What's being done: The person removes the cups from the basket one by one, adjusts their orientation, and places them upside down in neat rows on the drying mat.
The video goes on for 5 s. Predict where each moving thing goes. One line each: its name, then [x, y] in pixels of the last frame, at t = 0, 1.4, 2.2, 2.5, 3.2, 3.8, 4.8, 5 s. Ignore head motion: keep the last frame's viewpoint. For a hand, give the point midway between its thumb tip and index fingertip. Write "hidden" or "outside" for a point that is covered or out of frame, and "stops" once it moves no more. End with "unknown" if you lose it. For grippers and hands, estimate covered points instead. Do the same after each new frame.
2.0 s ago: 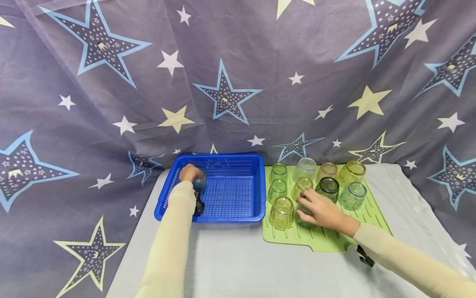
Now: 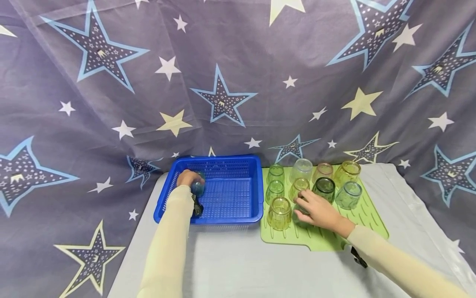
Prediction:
light green glass cup: [198, 185] [214, 171] [229, 164] [236, 164] [246, 163] [246, 165] [258, 169] [262, 170]
left hand: [192, 181] [208, 171] [222, 163] [228, 164] [240, 163] [240, 165] [252, 169] [256, 171]
right hand: [287, 205] [289, 205] [289, 205] [288, 205] [288, 206] [290, 203] [273, 164] [265, 161]

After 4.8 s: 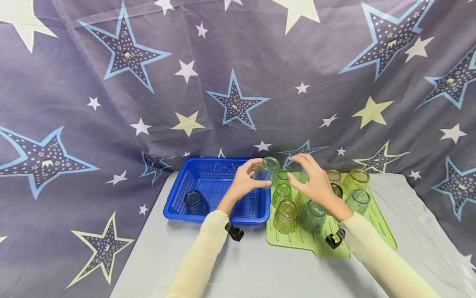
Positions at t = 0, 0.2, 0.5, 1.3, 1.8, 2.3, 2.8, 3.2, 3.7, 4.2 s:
light green glass cup: [267, 171] [270, 172] [276, 173] [275, 172] [275, 172] [274, 172] [278, 171] [286, 171] [302, 169] [319, 173]
left hand: [261, 171] [265, 173] [269, 174] [271, 172] [273, 172] [272, 171] [267, 170] [249, 169] [222, 174] [209, 184]
right hand: [283, 167] [274, 163] [267, 163] [264, 166] [265, 166] [265, 165] [269, 162] [276, 161] [291, 160] [309, 163]

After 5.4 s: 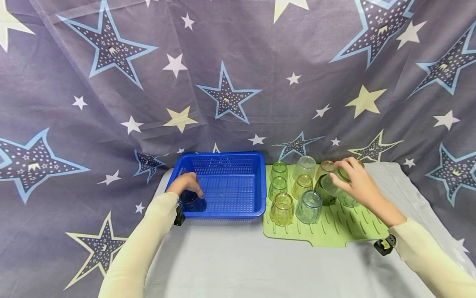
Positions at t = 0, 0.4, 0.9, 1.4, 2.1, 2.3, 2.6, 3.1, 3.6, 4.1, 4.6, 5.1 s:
light green glass cup: [335, 181] [335, 186] [335, 192] [335, 200] [333, 208] stops
dark smoky gray glass cup: [193, 200] [193, 200] [193, 200] [193, 200] [197, 200] [197, 201] [197, 200] [198, 196] [198, 194] [203, 189] stops
right hand: [326, 172] [325, 180] [324, 183] [323, 192] [320, 200] [319, 201] stops

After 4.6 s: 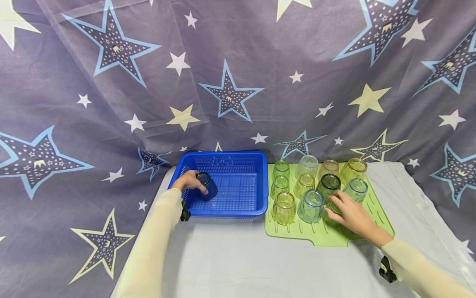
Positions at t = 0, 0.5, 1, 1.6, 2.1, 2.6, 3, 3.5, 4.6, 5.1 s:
dark smoky gray glass cup: [206, 186] [206, 185] [208, 183] [214, 175] [221, 163] [227, 156] [228, 155] [232, 157] [243, 164] [250, 162]
left hand: [198, 184] [197, 182] [200, 179] [208, 173] [217, 163] [223, 156] [225, 156] [228, 158] [238, 165] [246, 164]
right hand: [320, 203] [320, 203] [320, 204] [320, 204] [320, 204] [319, 204] [320, 203] [319, 203] [309, 170] [292, 156]

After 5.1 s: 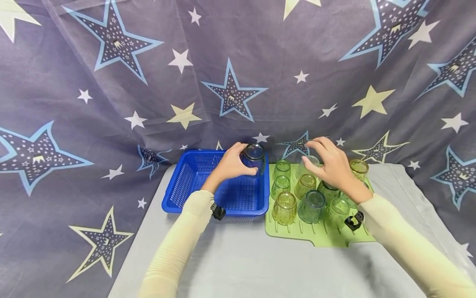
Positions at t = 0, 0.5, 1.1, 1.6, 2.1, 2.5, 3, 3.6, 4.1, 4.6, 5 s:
dark smoky gray glass cup: [254, 159] [261, 157] [269, 156] [274, 155] [273, 156] [275, 156] [275, 155] [275, 154] [277, 153] [283, 148] [305, 143]
left hand: [249, 160] [256, 160] [264, 159] [269, 158] [269, 159] [272, 158] [273, 157] [261, 155] [216, 150] [183, 156] [172, 164]
right hand: [298, 151] [280, 145] [268, 145] [262, 148] [260, 151] [261, 151] [264, 150] [263, 149] [267, 145] [273, 139] [295, 133]

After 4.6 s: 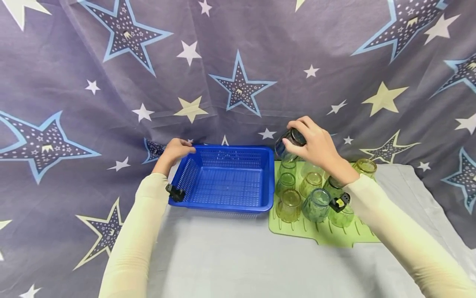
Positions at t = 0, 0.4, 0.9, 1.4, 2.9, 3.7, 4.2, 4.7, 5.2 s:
dark smoky gray glass cup: [290, 144] [313, 140] [343, 138] [359, 142] [386, 177] [379, 193] [381, 194] [382, 200] [374, 208]
left hand: [188, 149] [178, 157] [176, 164] stops
right hand: [280, 135] [303, 129] [330, 129] [349, 132] [373, 163] [367, 180] [367, 181] [368, 187] [359, 195]

